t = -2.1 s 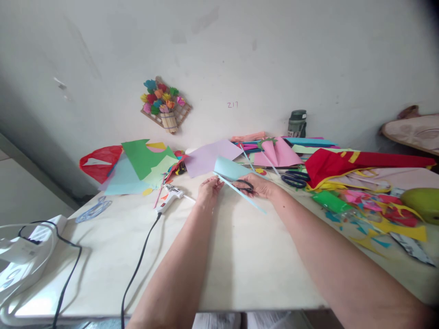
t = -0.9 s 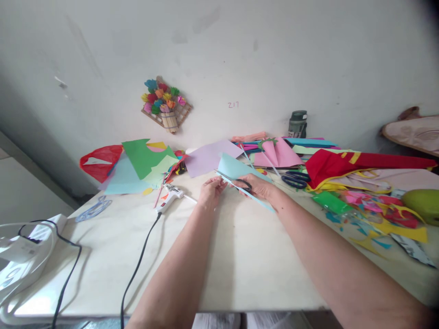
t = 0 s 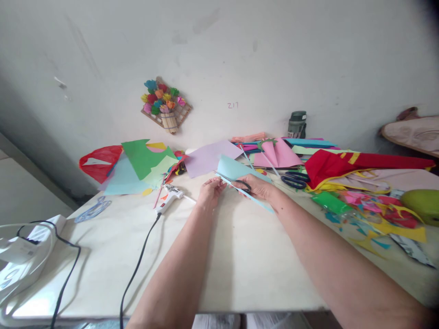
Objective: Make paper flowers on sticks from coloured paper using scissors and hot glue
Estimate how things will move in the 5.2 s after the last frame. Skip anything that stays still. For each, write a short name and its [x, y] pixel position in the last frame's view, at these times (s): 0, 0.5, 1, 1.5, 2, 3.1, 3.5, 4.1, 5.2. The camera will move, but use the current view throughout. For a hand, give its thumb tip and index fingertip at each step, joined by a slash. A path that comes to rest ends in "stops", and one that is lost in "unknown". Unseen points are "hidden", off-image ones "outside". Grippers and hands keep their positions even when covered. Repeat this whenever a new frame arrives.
light blue paper sheet: [237, 170] [240, 170] [240, 170] [243, 184] stops
narrow light blue paper strip: [246, 195] [248, 197] [249, 196] [236, 187] [232, 186] [229, 201] [228, 202] [220, 211] [226, 217]
black-handled scissors: [235, 182] [236, 182] [234, 182] [239, 176] [269, 179] [274, 184] stops
left hand: [221, 179]/[219, 180] [224, 180]/[221, 181] [224, 179]/[222, 181] [213, 177]/[213, 176] [209, 176]/[208, 176] [217, 175]/[214, 177] [218, 174]/[217, 174] [233, 181]/[233, 184] [234, 180]/[233, 184]
right hand: [232, 186]/[237, 189] [233, 184]/[236, 189] [232, 185]/[236, 189] [241, 175]/[235, 181] [259, 171]/[264, 171] [221, 192]/[226, 196] [221, 195]/[225, 196] [233, 175]/[231, 180] [233, 175]/[231, 180]

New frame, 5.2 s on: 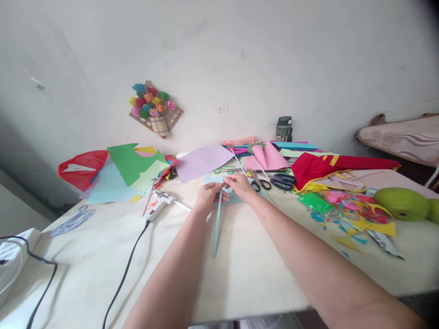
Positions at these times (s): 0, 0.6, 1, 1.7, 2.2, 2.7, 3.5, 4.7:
narrow light blue paper strip: [217, 222] [219, 220] [220, 220] [223, 219] [223, 222] [220, 221] [203, 219] hidden
small pink paper flower: hidden hidden hidden [225, 178] [220, 181] [222, 183] [215, 190] [217, 191]
left hand: [225, 185]/[224, 188] [222, 186]/[218, 187] [221, 186]/[219, 187] [223, 182]/[220, 185] [222, 185]/[221, 188] [223, 186]/[221, 189] [213, 184]/[212, 185] [144, 198]/[145, 200]
right hand: [224, 179]/[222, 184] [250, 181]/[246, 178] [239, 180]/[238, 178] [232, 172]/[230, 173] [225, 176]/[222, 178] [224, 176]/[223, 176] [222, 189]/[218, 188] unknown

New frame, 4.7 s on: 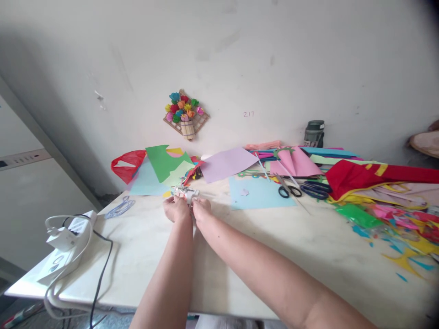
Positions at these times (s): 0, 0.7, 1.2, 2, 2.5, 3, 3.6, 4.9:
narrow light blue paper strip: hidden [220, 208] [222, 217] [225, 206] stops
white hot glue gun: hidden [242, 164] [258, 171] [267, 170] [265, 173] [264, 175] stops
left hand: [178, 193]/[179, 195] [217, 178]/[217, 179] [231, 184]/[230, 186] [238, 191]/[236, 191] [236, 186]/[236, 186] [233, 186]/[233, 186] stops

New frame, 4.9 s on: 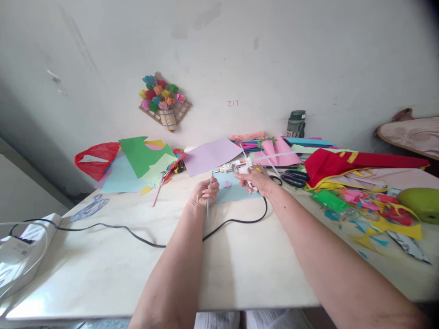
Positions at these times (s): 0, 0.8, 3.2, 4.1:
narrow light blue paper strip: [209, 201] [209, 201] [216, 204] [219, 200]
white hot glue gun: [241, 168] [241, 167] [170, 193] [170, 193]
small pink paper flower: [227, 185] [227, 185] hidden [240, 179]
left hand: [215, 181]/[212, 180] [215, 181]/[212, 181] [222, 173]/[222, 175] [230, 183]/[227, 185]

